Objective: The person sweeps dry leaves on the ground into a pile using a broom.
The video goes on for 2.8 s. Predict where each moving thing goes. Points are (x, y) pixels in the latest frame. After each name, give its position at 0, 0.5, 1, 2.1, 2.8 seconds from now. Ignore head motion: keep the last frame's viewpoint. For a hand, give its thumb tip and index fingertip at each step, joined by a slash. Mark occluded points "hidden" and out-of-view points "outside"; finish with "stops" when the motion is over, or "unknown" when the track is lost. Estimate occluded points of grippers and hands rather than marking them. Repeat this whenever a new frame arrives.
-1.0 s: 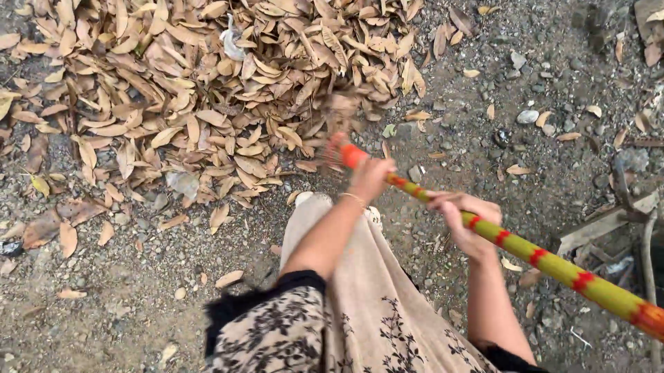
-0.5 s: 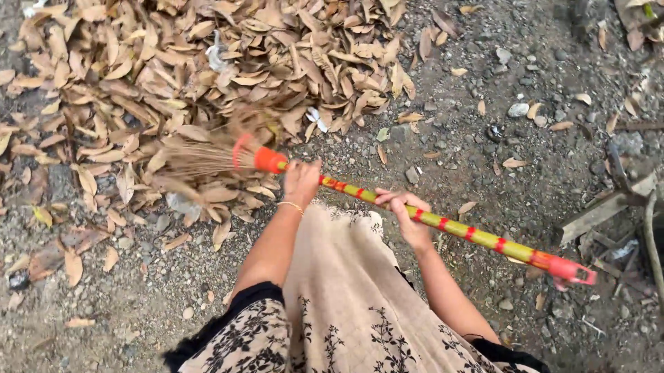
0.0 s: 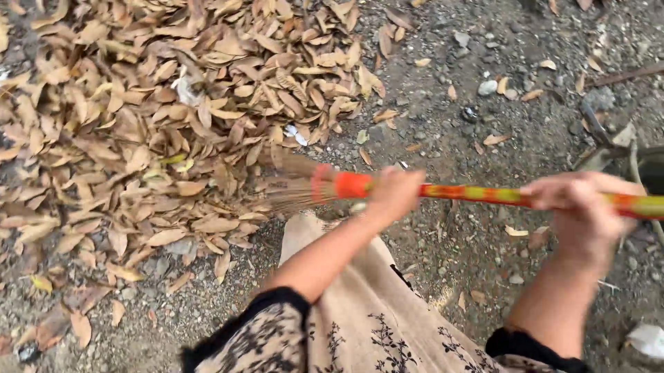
broom with red and yellow striped handle: (441, 192) (448, 119) (363, 87) (431, 19) (385, 80)
pile of dry brown leaves: (166, 124) (189, 61) (201, 11) outside (151, 36)
left hand: (414, 191)/(415, 188) (418, 110)/(416, 112) (345, 103)/(342, 102) (405, 37)/(404, 30) (350, 99)/(350, 79)
right hand: (576, 192)/(561, 210) (473, 106)/(472, 124) (432, 54)/(430, 66) outside (433, 46)/(430, 60)

